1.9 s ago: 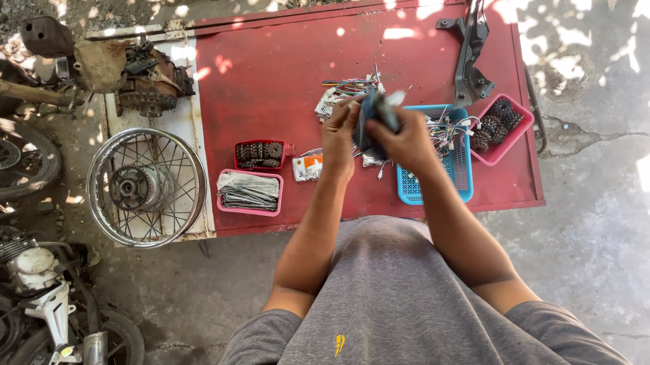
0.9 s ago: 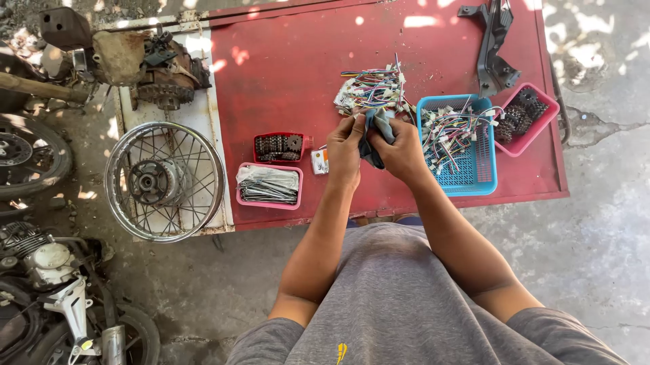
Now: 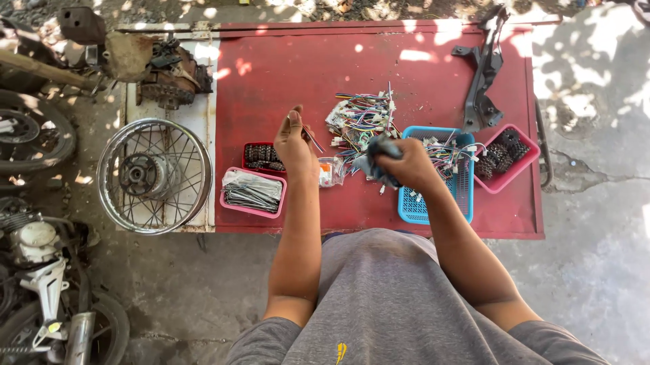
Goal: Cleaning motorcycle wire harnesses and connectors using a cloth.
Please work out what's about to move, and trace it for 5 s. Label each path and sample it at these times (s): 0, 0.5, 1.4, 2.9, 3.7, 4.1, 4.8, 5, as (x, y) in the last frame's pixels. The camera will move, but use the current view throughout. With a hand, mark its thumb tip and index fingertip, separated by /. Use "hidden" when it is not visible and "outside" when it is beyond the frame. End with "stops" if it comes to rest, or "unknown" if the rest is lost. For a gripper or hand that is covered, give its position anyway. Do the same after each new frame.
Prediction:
blue-grey cloth: (381, 158) (374, 139) (395, 142) (386, 116) (402, 139) (396, 152) (484, 169) (485, 163)
short wire harness with white connector: (311, 137) (359, 125) (289, 151) (363, 138) (366, 139) (389, 131) (441, 170) (439, 170)
left hand: (294, 111)/(300, 107) (358, 127)/(364, 121) (267, 122)/(271, 114) (365, 143)/(366, 141) (366, 145)/(367, 144) (390, 129)/(388, 124) (441, 167)/(428, 156) (425, 163)/(415, 155)
right hand: (379, 160)/(376, 157) (367, 142)/(373, 147) (397, 135)/(392, 138) (386, 121)/(387, 114) (420, 127)/(420, 138) (390, 150)/(395, 131) (473, 167)/(480, 163) (479, 158)/(486, 158)

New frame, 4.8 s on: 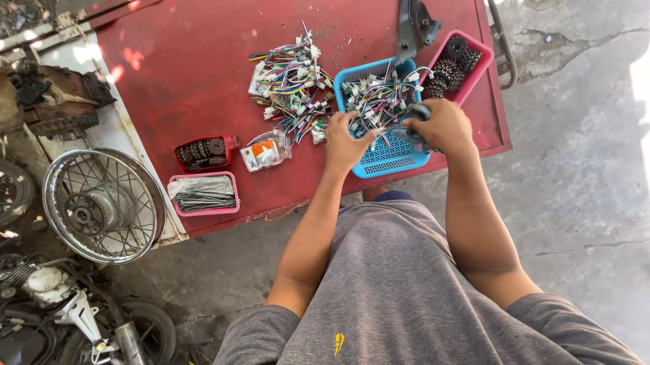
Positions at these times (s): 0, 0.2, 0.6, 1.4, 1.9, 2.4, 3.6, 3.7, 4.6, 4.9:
blue-grey cloth: (417, 122) (419, 112) (375, 121) (317, 132) (331, 145) (329, 147) (265, 108) (266, 109) (282, 140) (272, 149)
red and blue wire harness with white connector: hidden hidden hidden hidden (323, 132) (322, 133) (257, 107) (245, 108) (248, 115) (251, 127)
left hand: (372, 131)/(357, 119) (356, 127)/(343, 120) (333, 134)/(330, 132) (297, 131)/(305, 136) (313, 137)/(315, 138) (317, 139)/(319, 130) (254, 123)/(241, 125) (242, 124)/(231, 128) (244, 130)/(229, 119) (238, 118)/(254, 118)
right hand: (404, 125)/(413, 114) (410, 109)/(420, 104) (364, 113)/(370, 112) (329, 126)/(325, 123) (331, 132)/(334, 119) (325, 137)/(328, 133) (264, 111)/(267, 114) (266, 107)/(265, 108) (269, 117)/(268, 117) (256, 140)/(264, 137)

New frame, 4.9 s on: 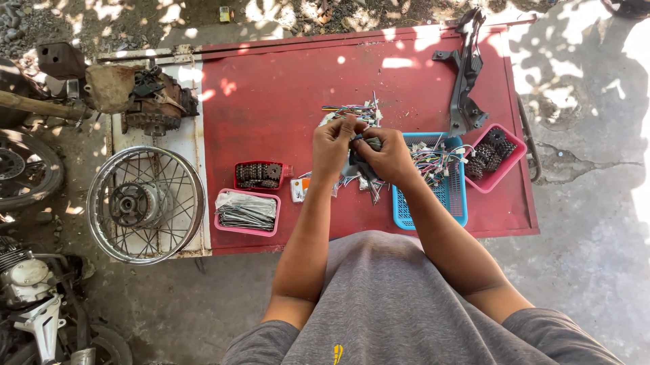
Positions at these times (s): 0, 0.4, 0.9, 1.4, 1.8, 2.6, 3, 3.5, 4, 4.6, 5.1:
blue-grey cloth: (366, 155) (361, 150) (370, 142) (352, 153) (353, 152) (382, 140) (386, 154) (363, 163) (391, 121) (382, 117) (405, 127)
red and blue wire harness with white connector: (357, 132) (348, 127) (364, 122) (328, 134) (333, 116) (378, 136) (382, 133) (335, 139) (333, 143) (358, 135) (373, 139)
left hand: (355, 119)/(363, 126) (342, 117)/(354, 124) (362, 118)/(368, 121) (309, 113)/(323, 115) (335, 120)/(339, 113) (375, 139)/(379, 136) (379, 132)/(381, 132) (314, 116)/(322, 116) (329, 124)/(334, 117) (363, 137)/(363, 128) (383, 145)/(380, 129)
right hand: (358, 143)/(361, 145) (355, 144)/(359, 145) (363, 128)/(367, 126) (343, 155)/(352, 153) (345, 147)/(346, 139) (384, 129)/(398, 115) (374, 146)/(401, 140) (354, 166)/(376, 151) (406, 111)/(418, 107) (376, 129)/(391, 100) (416, 123)/(408, 111)

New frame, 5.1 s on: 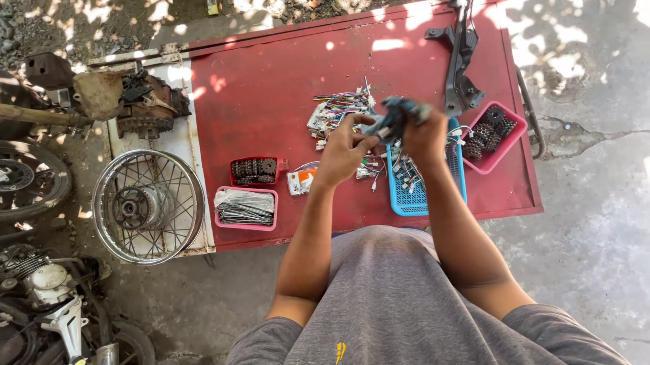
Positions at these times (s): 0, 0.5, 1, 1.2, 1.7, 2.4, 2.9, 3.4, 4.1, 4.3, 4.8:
blue-grey cloth: (396, 118) (392, 164) (435, 165) (438, 164) (376, 157) (361, 185) (354, 173) (375, 139) (348, 125) (361, 116) (384, 104)
red and blue wire harness with white connector: (364, 132) (387, 123) (408, 151) (401, 160) hidden hidden hidden hidden hidden hidden hidden
long wire harness with black connector: hidden hidden hidden hidden hidden (343, 181) (335, 160) (309, 135) (364, 118) (371, 111) (362, 127)
left hand: (374, 138)/(370, 122) (387, 117)/(382, 113) (397, 149)/(388, 146) (382, 157)/(376, 153) (350, 174)/(350, 174) (343, 183)/(344, 184) (333, 166)/(336, 169) (308, 137)/(308, 133) (350, 139)/(351, 133) stops
right hand: (407, 112)/(397, 100) (390, 148)/(395, 146) (427, 160)/(434, 146) (428, 152)/(434, 149) (380, 167)/(381, 161) (368, 172)/(364, 174) (361, 162)/(358, 165) (396, 129)/(385, 126) (359, 122)/(357, 123) (373, 110)/(370, 110) (413, 87)/(395, 81)

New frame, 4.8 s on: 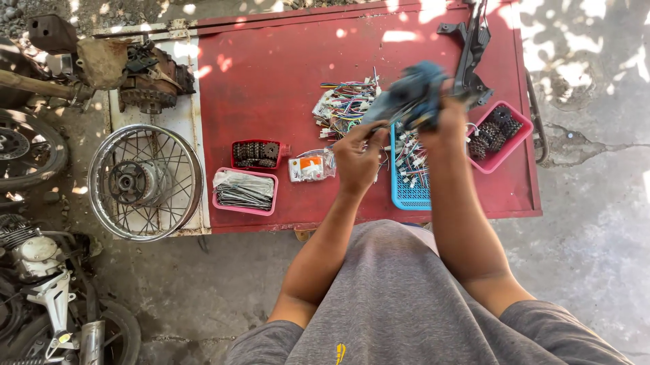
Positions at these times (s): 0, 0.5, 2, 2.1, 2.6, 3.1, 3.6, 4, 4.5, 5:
blue-grey cloth: (416, 93) (359, 118) (482, 80) (464, 84) (380, 105) (416, 90) (435, 90) (366, 116) (404, 99) (404, 97)
long wire harness with black connector: (394, 117) (374, 107) (345, 119) (350, 89) (396, 90) (401, 109) (354, 90) (378, 103) (366, 98) (388, 110)
left hand: (384, 131)/(383, 121) (360, 113)/(359, 103) (334, 130)/(335, 123) (333, 121)/(335, 115) (373, 125)/(373, 118) (381, 134)/(380, 124) (336, 121)/(338, 114) (359, 126)/(357, 121) (350, 117)/(352, 112) (368, 126)/(367, 121)
right hand: (453, 76)/(432, 68) (381, 112)/(368, 111) (530, 66)/(503, 54) (492, 77)/(470, 65) (397, 93)/(394, 93) (436, 73)/(429, 70) (469, 77)/(443, 71) (385, 98)/(381, 99) (437, 85)/(414, 83) (429, 77)/(420, 74)

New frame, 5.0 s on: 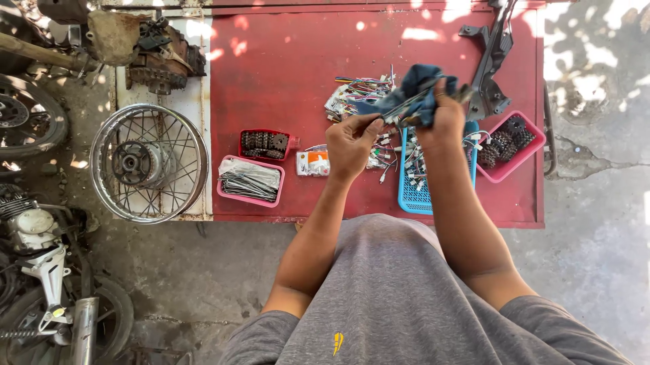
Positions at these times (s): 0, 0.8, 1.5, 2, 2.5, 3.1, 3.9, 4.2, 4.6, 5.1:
blue-grey cloth: (416, 96) (384, 119) (392, 121) (413, 124) (483, 123) (502, 144) (506, 136) (444, 135) (397, 122) (368, 135)
long wire harness with black connector: (400, 108) (350, 117) (383, 124) (400, 127) (448, 128) (477, 107) (448, 122) hidden hidden hidden
left hand: (380, 122)/(380, 117) (338, 111)/(345, 110) (380, 130)/(380, 132) (402, 132)/(402, 135) (450, 131)/(446, 137) (479, 114)/(479, 108) (434, 122)/(436, 121) (414, 124)/(418, 119) (370, 102)/(378, 102) (347, 108)/(352, 117)
right hand: (443, 78)/(434, 74) (396, 104)/(392, 106) (391, 111)/(393, 116) (409, 125)/(410, 117) (491, 113)/(490, 118) (491, 137)/(494, 132) (502, 122)/(510, 118) (455, 120)/(450, 105) (399, 118)/(393, 105) (379, 141)/(364, 131)

